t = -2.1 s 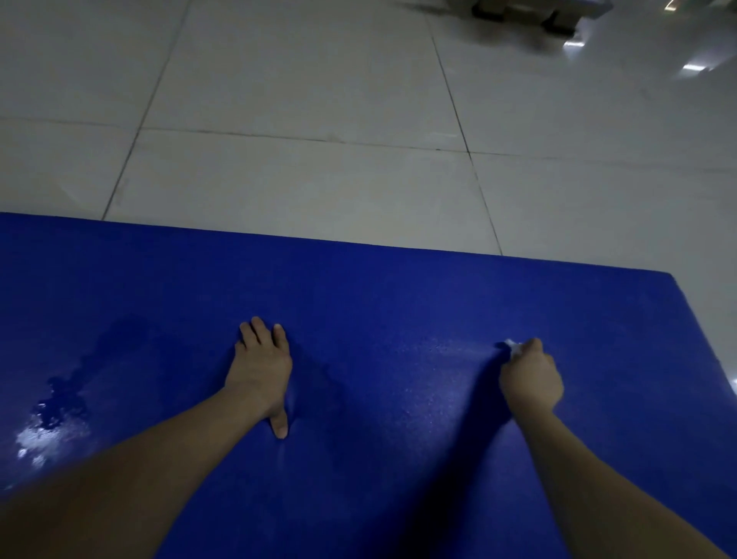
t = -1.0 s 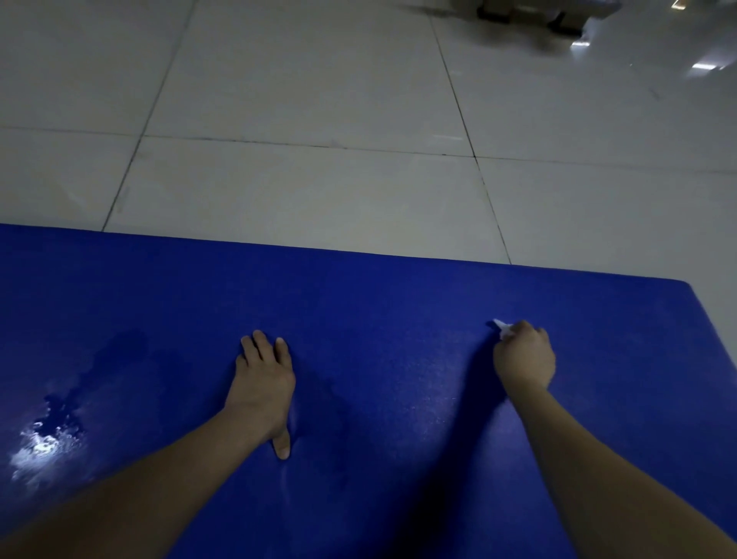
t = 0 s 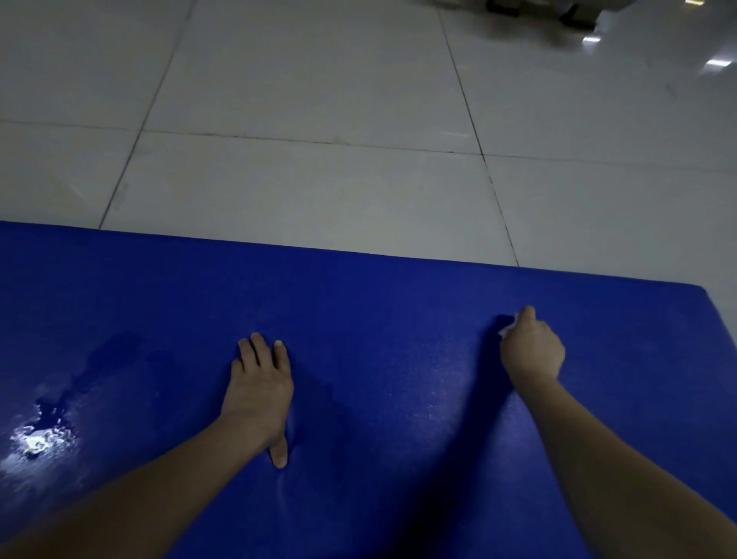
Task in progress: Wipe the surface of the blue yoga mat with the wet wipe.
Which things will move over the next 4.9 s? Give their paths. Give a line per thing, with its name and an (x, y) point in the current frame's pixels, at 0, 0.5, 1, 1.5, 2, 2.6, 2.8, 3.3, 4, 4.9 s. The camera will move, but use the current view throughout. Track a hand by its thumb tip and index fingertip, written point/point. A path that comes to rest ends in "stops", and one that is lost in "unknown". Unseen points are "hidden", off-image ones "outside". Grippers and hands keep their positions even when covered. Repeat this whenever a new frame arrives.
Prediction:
white wet wipe: (507, 330) (372, 291) (477, 283) (397, 270) (465, 274) (332, 265) (326, 277) (337, 272) (349, 263) (357, 268)
left hand: (287, 460)/(274, 335) (288, 459)/(275, 336) (285, 459)/(274, 334) (287, 460)/(274, 335) (289, 461)/(277, 336) (285, 456)/(277, 334) (286, 456)/(275, 334) (316, 286)/(323, 280) (342, 255)/(338, 260) (363, 286)/(363, 289)
right hand: (516, 326)/(529, 324) (355, 308)/(360, 290) (484, 303)/(477, 294) (401, 279)/(403, 278) (472, 291)/(468, 290) (337, 269)/(338, 271) (350, 268)/(358, 264) (388, 368)/(408, 320) stops

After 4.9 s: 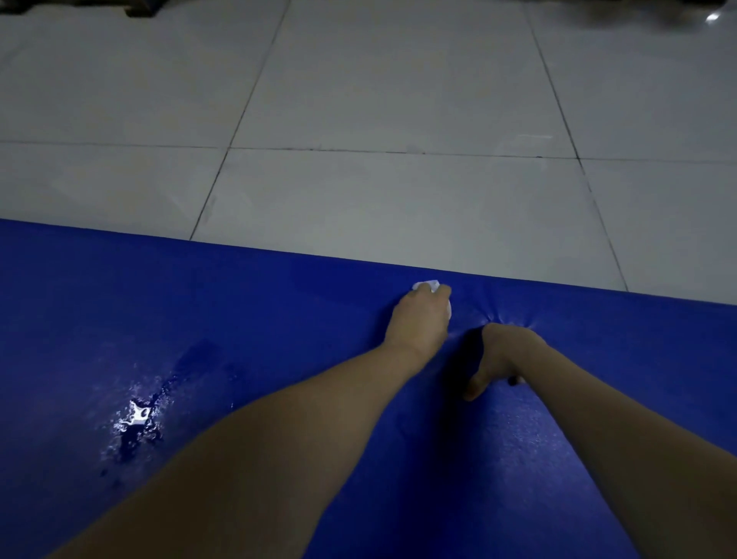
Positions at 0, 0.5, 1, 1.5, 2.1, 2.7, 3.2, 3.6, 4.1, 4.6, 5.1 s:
white wet wipe: (431, 287) (280, 279) (439, 318) (295, 318) (301, 328) (307, 339) (297, 346) (289, 351) (425, 422) (319, 402) (415, 451)
left hand: (437, 308)/(436, 310) (288, 293)/(278, 298) (443, 347)/(441, 339) (287, 316)/(279, 328) (427, 392)/(426, 380) (294, 342)/(289, 354) (437, 406)/(438, 407) (281, 355)/(276, 367) (412, 429)/(411, 450) (303, 412)/(297, 403) (400, 459)/(399, 463)
right hand: (462, 397)/(482, 346) (463, 398)/(493, 356) (463, 402)/(479, 366) (462, 398)/(490, 353) (465, 398)/(497, 359) (462, 399)/(491, 352) (464, 399)/(497, 360) (457, 400)/(495, 334) (465, 540)/(492, 437) (460, 534)/(490, 434) (460, 533)/(487, 441)

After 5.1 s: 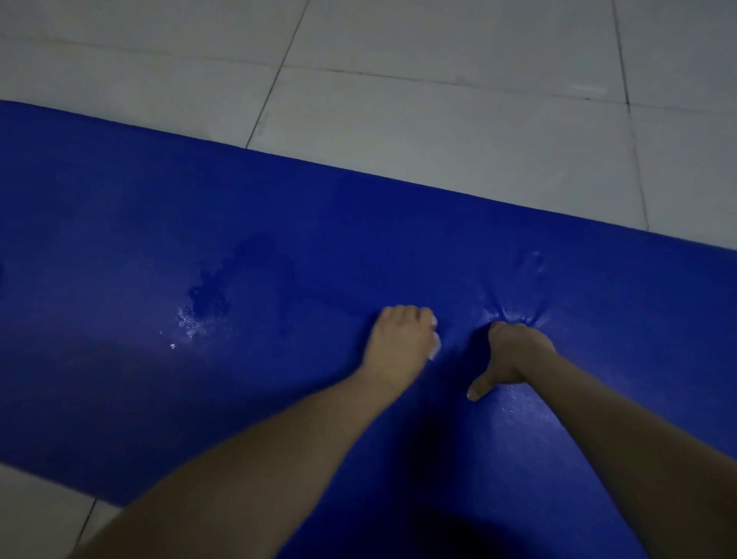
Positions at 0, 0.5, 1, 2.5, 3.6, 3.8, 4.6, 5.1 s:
white wet wipe: (434, 340) (337, 316) (443, 373) (422, 379) (420, 389) (319, 369) (442, 430) (270, 376)
left hand: (422, 342)/(421, 343) (323, 321)/(319, 311) (431, 367)/(427, 366) (404, 392)/(407, 393) (411, 420)/(407, 415) (313, 374)/(308, 370) (439, 461)/(436, 450) (266, 378)/(262, 378)
right hand: (465, 396)/(496, 341) (467, 398)/(497, 345) (467, 398)/(495, 346) (460, 500)/(511, 421) (457, 492)/(497, 427) (457, 494)/(496, 429) (462, 492)/(501, 429) (456, 497)/(498, 436)

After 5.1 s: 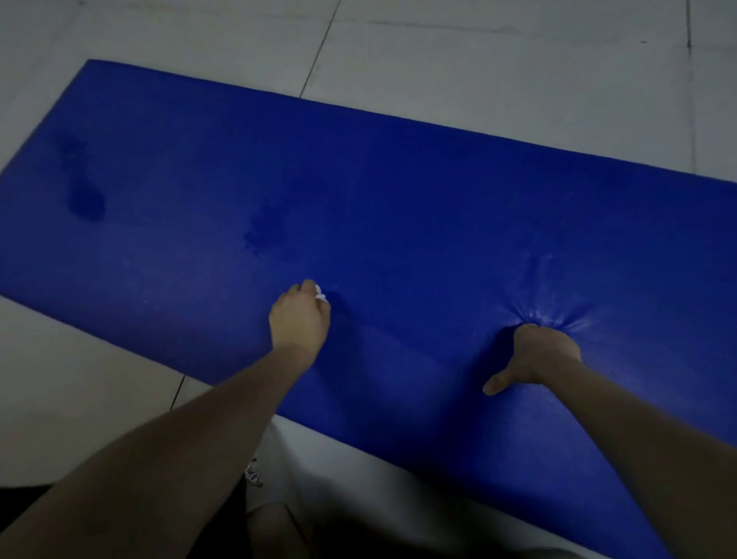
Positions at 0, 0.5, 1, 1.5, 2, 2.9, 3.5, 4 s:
white wet wipe: (319, 293) (320, 301) (320, 310) (428, 372) (438, 386) (462, 413) (302, 345) (455, 423)
left hand: (316, 293)/(312, 295) (480, 401)/(477, 394) (315, 312)/(313, 313) (423, 370)/(421, 381) (429, 394)/(428, 388) (448, 417)/(450, 421) (305, 349)/(299, 343) (450, 448)/(451, 425)
right hand: (478, 393)/(519, 350) (487, 389)/(524, 352) (480, 394)/(522, 351) (477, 459)/(519, 383) (484, 459)/(516, 391) (448, 469)/(492, 423) (442, 476)/(491, 423) (464, 462)/(493, 428)

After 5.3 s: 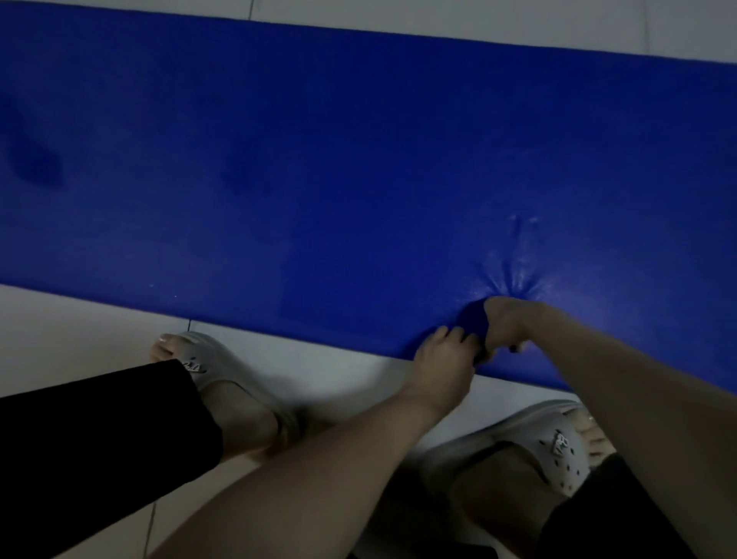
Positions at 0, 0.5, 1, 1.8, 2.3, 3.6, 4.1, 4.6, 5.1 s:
white wet wipe: hidden (316, 316) (498, 355) (344, 318) (306, 297) hidden (260, 298) (502, 264) (389, 299)
blue yoga mat: (374, 190) (374, 190) (374, 190) (374, 190) (374, 190) (344, 200) (336, 177) (470, 143) (474, 165)
left hand: (461, 363)/(467, 355) (310, 325)/(309, 317) (466, 371)/(485, 366) (337, 334)/(342, 326) (300, 305)/(302, 300) unknown
right hand: (487, 361)/(492, 332) (502, 336)/(495, 324) (498, 319)/(493, 309) (494, 320)/(500, 292) (487, 322)/(495, 301) (392, 346)/(402, 347) (430, 279)/(427, 293) (638, 263)/(623, 280) (566, 306)/(565, 304)

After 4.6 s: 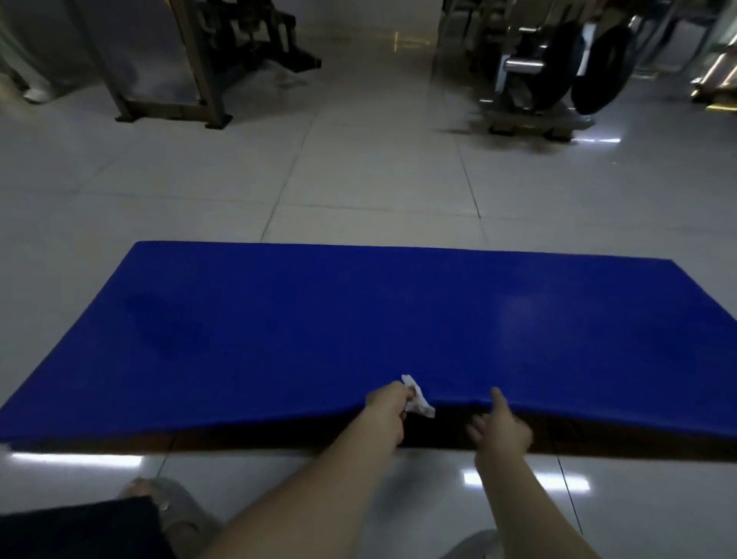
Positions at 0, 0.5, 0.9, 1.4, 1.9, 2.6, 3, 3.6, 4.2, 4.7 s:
white wet wipe: (416, 396) (342, 428) (380, 480) (368, 460) (383, 451) (422, 474) (416, 496) (453, 495) (360, 477) (454, 479)
blue yoga mat: (391, 323) (397, 335) (410, 364) (403, 375) stops
left hand: (409, 392)/(408, 397) (340, 420)/(344, 424) (383, 478)/(382, 481) (369, 461)/(374, 461) (340, 448)/(332, 445) (321, 480)/(327, 485) (321, 493)/(322, 501) (333, 459)/(320, 422) (335, 458)/(327, 413) (335, 459)/(327, 412)
right hand: (490, 391)/(492, 406) (468, 431)/(470, 432) (454, 470)/(460, 481) (368, 447)/(373, 446) (387, 437)/(390, 462) (430, 463)/(431, 480) (416, 492)/(426, 501) (452, 485)/(456, 500) (360, 472)/(362, 477) (458, 474)/(463, 484)

